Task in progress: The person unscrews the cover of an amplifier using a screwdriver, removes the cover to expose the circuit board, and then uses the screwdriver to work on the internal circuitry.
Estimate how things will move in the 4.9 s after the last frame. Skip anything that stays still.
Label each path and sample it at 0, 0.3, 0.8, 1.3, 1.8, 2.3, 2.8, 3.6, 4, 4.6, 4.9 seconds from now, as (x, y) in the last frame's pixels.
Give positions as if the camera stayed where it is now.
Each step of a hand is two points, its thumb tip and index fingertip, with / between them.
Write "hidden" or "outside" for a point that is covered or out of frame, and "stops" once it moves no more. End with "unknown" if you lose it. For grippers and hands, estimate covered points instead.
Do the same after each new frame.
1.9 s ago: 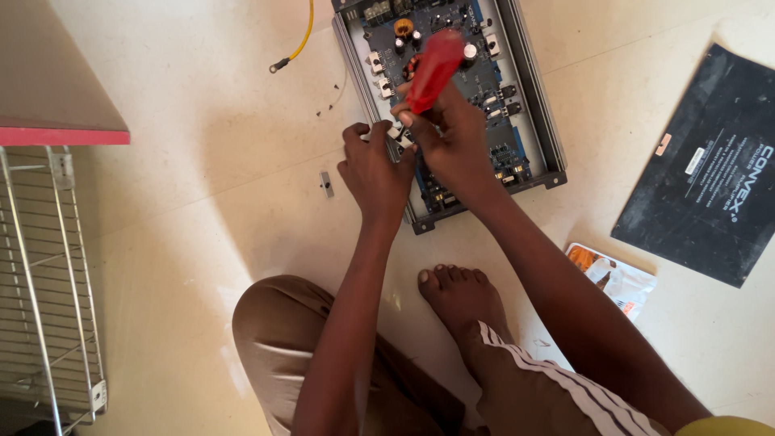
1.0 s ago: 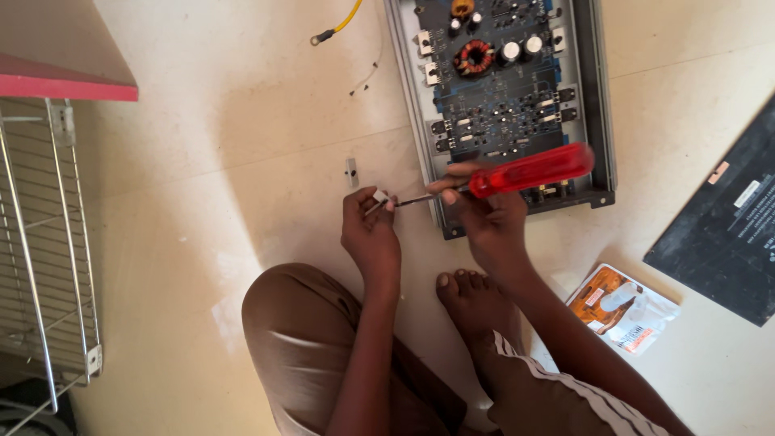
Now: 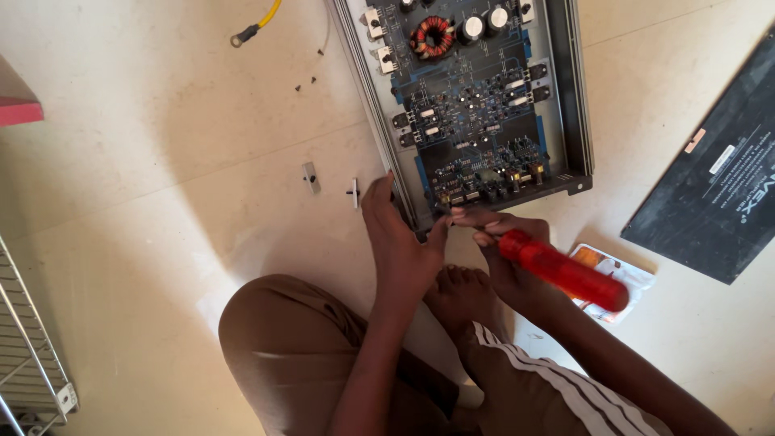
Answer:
red-handled screwdriver: (533, 254) (524, 265) (522, 265) (452, 259) (461, 279) hidden hidden hidden (467, 236) (498, 228) (468, 227)
left hand: (441, 218)/(390, 172) (443, 214)/(391, 171) (447, 215)/(393, 172) (438, 231)/(416, 193) (434, 221)/(431, 202) (431, 239)/(428, 248) (433, 230)/(444, 258) (440, 234)/(421, 227) (446, 227)/(436, 197) (455, 221)/(456, 206) (451, 218)/(444, 214)
right hand: (481, 236)/(494, 225) (475, 239)/(489, 232) (474, 242)/(488, 235) (444, 256)/(433, 220) (427, 285)/(440, 244) (471, 249)/(444, 266) (489, 235)/(466, 258) (445, 214)/(428, 243) (518, 199)/(444, 236) (463, 231)/(488, 189) (463, 256)/(478, 216)

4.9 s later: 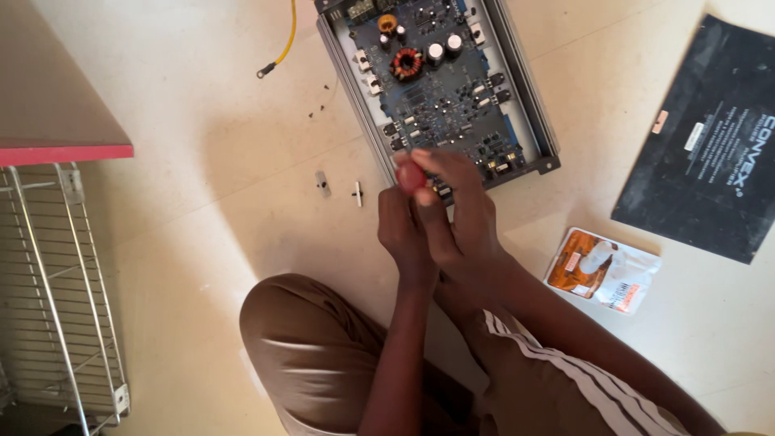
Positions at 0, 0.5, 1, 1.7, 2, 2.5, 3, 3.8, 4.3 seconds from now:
red-handled screwdriver: (411, 178) (414, 207) (414, 181) (413, 199) (421, 217) (409, 196) (433, 227) (589, 134) (522, 111)
left hand: (423, 194)/(418, 192) (427, 196)/(415, 186) (421, 195)/(415, 197) (414, 206)/(410, 187) (418, 207)/(402, 185) (417, 207)/(402, 189) (414, 205)/(414, 195) (364, 210)/(360, 208) (376, 203)/(343, 198)
right hand: (413, 205)/(415, 166) (419, 205)/(415, 182) (423, 196)/(428, 160) (416, 205)/(414, 188) (425, 210)/(420, 187) (425, 208)/(416, 187) (444, 226)/(429, 201) (535, 134)/(548, 124) (475, 113)/(489, 99)

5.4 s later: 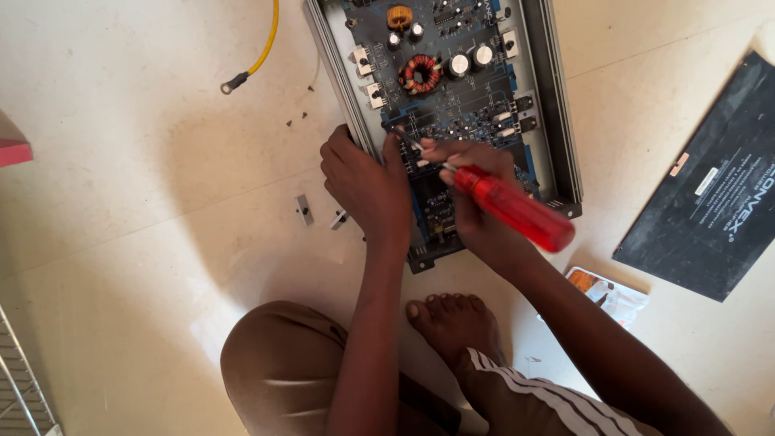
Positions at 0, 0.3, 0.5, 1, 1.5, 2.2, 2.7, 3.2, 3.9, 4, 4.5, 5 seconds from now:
red-handled screwdriver: (487, 191) (447, 165) (389, 161) (369, 152) hidden hidden (366, 78) (369, 84) (373, 92) (409, 70) (428, 49) (423, 53)
left hand: (393, 136)/(347, 127) (393, 136)/(338, 122) (394, 135)/(365, 125) (399, 127)/(377, 114) (375, 125)/(368, 112) (395, 112)/(356, 101) (413, 147)/(366, 118) (378, 145)/(323, 113) (418, 142)/(350, 90) (409, 132)/(338, 82) (366, 119)/(310, 68) (370, 119)/(332, 71)
right hand: (443, 171)/(457, 158) (418, 162)/(419, 138) (393, 157)/(391, 127) (319, 146)/(349, 152) (229, 102)/(313, 150) (342, 62)/(331, 64) (283, 106)/(314, 96) (312, 39)/(323, 77) (374, 204)/(397, 195) (401, 300)/(402, 288) (438, 339)/(430, 333) (433, 339)/(425, 331)

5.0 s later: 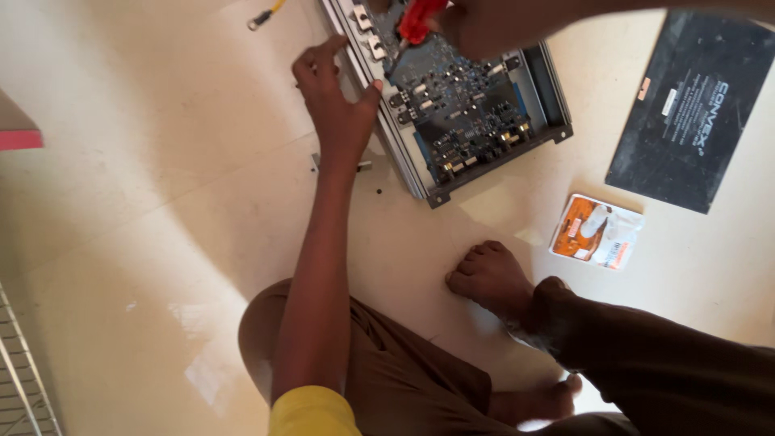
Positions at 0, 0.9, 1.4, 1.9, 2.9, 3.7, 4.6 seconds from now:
red-handled screwdriver: (414, 24) (386, 28) hidden hidden (352, 25) outside hidden
left hand: (380, 83)/(345, 38) (390, 90)/(374, 52) (403, 78)/(373, 35) (406, 91)/(377, 65) (368, 77)/(360, 67) (363, 76)/(360, 71) (332, 164)/(324, 163)
right hand: (466, 287)/(457, 281) (464, 289)/(456, 284) (476, 292)/(475, 288) (491, 280)/(492, 279) (447, 282)/(442, 279) (449, 285)/(444, 283) unknown

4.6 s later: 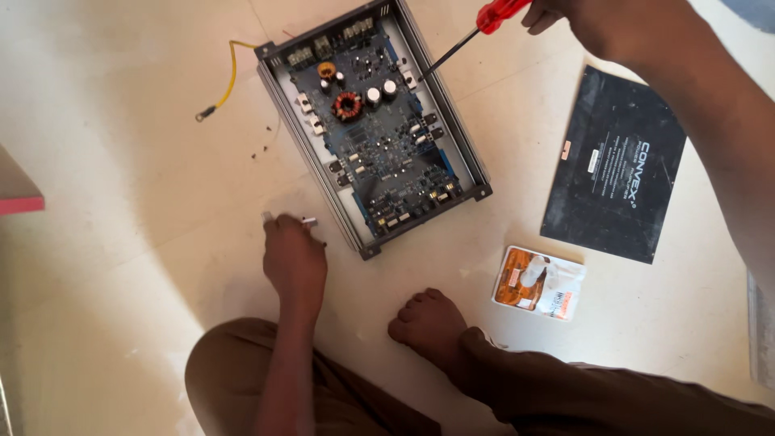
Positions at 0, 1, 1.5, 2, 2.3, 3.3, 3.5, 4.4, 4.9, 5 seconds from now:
red-handled screwdriver: hidden (484, 24) (463, 28) (438, 33) (448, 30) (448, 27) (448, 27) (448, 24) stops
small black screw: (325, 245) (340, 249) stops
left hand: (305, 227)/(298, 226) (325, 212)/(311, 226) (324, 208)/(308, 222) (359, 200)/(315, 195) (361, 214)/(322, 192) (359, 217)/(322, 196) (360, 210)/(325, 194) (363, 210)/(332, 198) stops

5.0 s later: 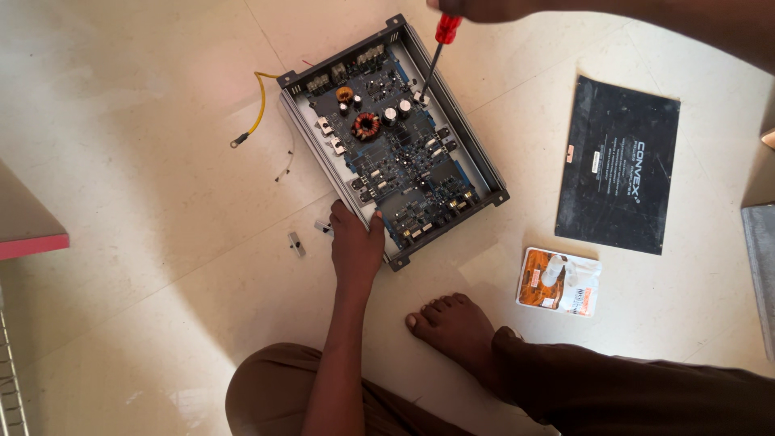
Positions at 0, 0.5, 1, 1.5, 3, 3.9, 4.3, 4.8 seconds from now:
red-handled screwdriver: (444, 34) (447, 37) (444, 37) (450, 40) (446, 50) (444, 50) (440, 42) (438, 56)
left hand: (379, 213)/(346, 205) (379, 214)/(345, 205) (377, 214)/(344, 207) (430, 142)/(403, 112) (435, 106)/(414, 73) (431, 113)/(408, 76) (432, 113)/(413, 85) (435, 111)/(417, 88)

